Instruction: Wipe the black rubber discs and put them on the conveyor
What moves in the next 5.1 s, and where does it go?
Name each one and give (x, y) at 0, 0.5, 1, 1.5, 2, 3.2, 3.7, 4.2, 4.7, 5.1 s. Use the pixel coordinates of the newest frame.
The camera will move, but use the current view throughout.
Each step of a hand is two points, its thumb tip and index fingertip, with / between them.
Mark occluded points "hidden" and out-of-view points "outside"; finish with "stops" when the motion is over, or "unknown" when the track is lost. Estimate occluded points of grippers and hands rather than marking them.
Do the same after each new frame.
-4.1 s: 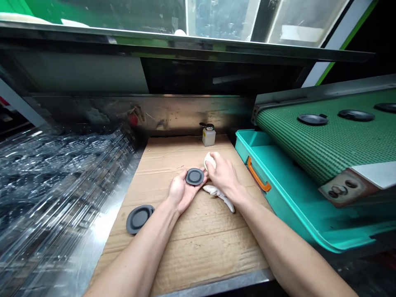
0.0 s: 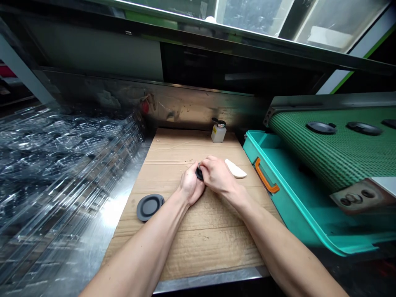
cream half-round sponge pad: (235, 169) (235, 169) (235, 169) (233, 168) (231, 167) (215, 156) (203, 170) (197, 166) (216, 156) (203, 157)
white cloth rag: hidden hidden hidden (226, 168) (232, 201) stops
right hand: (202, 169)/(201, 175) (203, 168)/(202, 174) (202, 169)/(201, 175) (217, 160)/(213, 164) (228, 172)/(227, 160) (213, 161)/(213, 154) (206, 169)/(205, 160) (201, 171)/(201, 165) (222, 157)/(221, 152) (206, 162)/(211, 151)

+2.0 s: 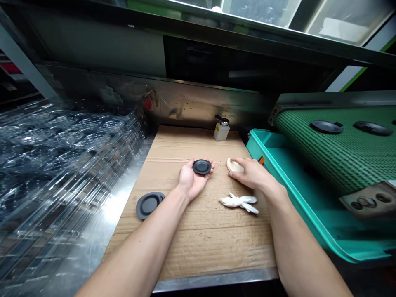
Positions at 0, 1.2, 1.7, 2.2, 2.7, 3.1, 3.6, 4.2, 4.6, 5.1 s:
black rubber disc: (202, 167) (206, 167) (199, 166) (198, 167) (204, 167) (202, 164) (206, 164) (178, 145) stops
black rubber disc: (326, 126) (326, 126) (326, 126) (326, 126) (326, 126) (326, 126) (326, 126) (326, 126) (326, 126) (301, 136)
cream half-round sponge pad: (235, 166) (220, 153) (208, 168) (203, 164) (222, 154) (209, 155) (232, 152) (231, 156) (236, 154) (231, 152)
left hand: (195, 159)/(205, 158) (199, 158)/(208, 156) (199, 157)/(209, 155) (200, 158)/(209, 156) (197, 157)/(208, 156) (199, 157)/(211, 154) (200, 155)/(213, 157) (196, 149)/(185, 152) (249, 128)/(240, 117) (323, 123)/(303, 131)
right hand: (232, 170)/(232, 158) (217, 159)/(217, 152) (210, 167)/(209, 158) (205, 168)/(205, 163) (226, 155)/(226, 149) (209, 159)/(215, 149) (236, 150)/(235, 145) (233, 155)/(232, 158) (235, 154)/(234, 157) (237, 157)/(234, 159)

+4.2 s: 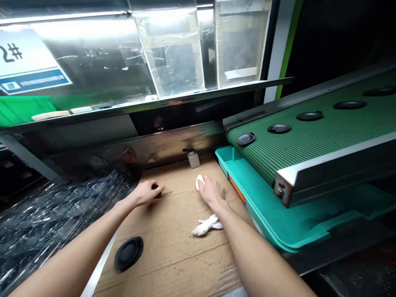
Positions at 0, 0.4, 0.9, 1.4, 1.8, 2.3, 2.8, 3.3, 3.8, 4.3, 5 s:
black rubber disc: (246, 139) (246, 139) (230, 155) (174, 197) (178, 199) (177, 200) (178, 199) (174, 200) (174, 202) (177, 200) (174, 204)
cream half-round sponge pad: (199, 182) (201, 180) (194, 181) (186, 182) (179, 187) (177, 192) (182, 191) (175, 192) (175, 204) (184, 203) (175, 201)
left hand: (167, 187)/(160, 192) (202, 156)/(197, 148) (232, 144)/(228, 151) (167, 190)/(175, 186) (169, 192)/(177, 187) (171, 192)/(179, 188) (170, 194)/(176, 190) stops
right hand: (201, 181)/(204, 183) (202, 179)/(204, 182) (205, 182)/(205, 183) (189, 179)/(190, 173) (180, 190)/(183, 180) (178, 193)/(181, 184) (181, 189)/(185, 182) (175, 196)/(179, 189) (176, 198)/(176, 194) (183, 197)/(183, 198) (178, 195)/(177, 192)

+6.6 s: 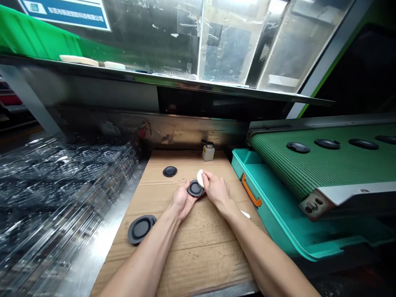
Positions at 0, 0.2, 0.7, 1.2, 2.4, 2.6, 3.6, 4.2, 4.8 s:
black rubber disc: (196, 189) (193, 188) (197, 187) (210, 194) (191, 221) (137, 238) (157, 195) (158, 203) (161, 198)
black rubber disc: (142, 229) (142, 229) (142, 229) (142, 229) (142, 229) (142, 229) (154, 197) hidden hidden
cream half-round sponge pad: (200, 177) (197, 180) (216, 178) (216, 178) (216, 181) (215, 180) (216, 179) stops
left hand: (189, 182)/(196, 180) (188, 182)/(195, 179) (188, 182)/(198, 179) (215, 199)/(203, 175) (195, 229)/(189, 215) (151, 240)/(142, 221) (161, 204)/(160, 192) (187, 189)/(184, 168) (163, 206)/(165, 197)
right hand: (200, 183)/(199, 178) (199, 181)/(200, 176) (218, 175)/(218, 174) (218, 175)/(219, 175) (218, 177)/(219, 176) (217, 177)/(218, 177) (218, 177)/(218, 176) stops

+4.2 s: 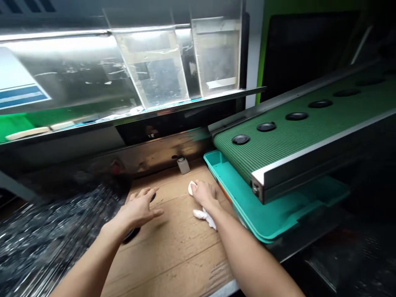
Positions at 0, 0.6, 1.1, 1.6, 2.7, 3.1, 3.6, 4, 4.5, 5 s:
black rubber disc: (131, 235) (137, 227) (133, 233) (129, 238) stops
black rubber disc: (241, 139) (241, 139) (241, 139) (225, 143) (163, 210) (161, 211) (166, 208) (166, 208) (166, 208) (161, 208)
cream half-round sponge pad: (192, 188) (193, 188) (194, 190) hidden (166, 200) (163, 203) (168, 194) (165, 208) (179, 188) (162, 214)
left hand: (159, 211)/(157, 190) (140, 235)/(144, 224) (232, 139)/(221, 139) (232, 149)/(224, 141) (157, 202)/(163, 198) (159, 201)/(169, 196) stops

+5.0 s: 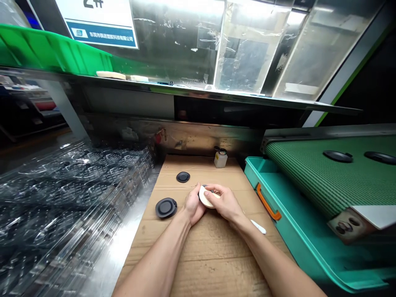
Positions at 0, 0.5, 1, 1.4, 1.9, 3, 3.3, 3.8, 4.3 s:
cream half-round sponge pad: (206, 197) (216, 203) (206, 191) (212, 182) (204, 188) (209, 197) (215, 196) (207, 189) (203, 195)
right hand: (209, 193)/(205, 190) (214, 197)/(208, 197) (213, 187)/(208, 181) (213, 185)/(213, 178) (208, 188)/(209, 180) (211, 192)/(206, 190) (216, 192)/(211, 190) (213, 186)/(210, 180) (210, 187)/(209, 181)

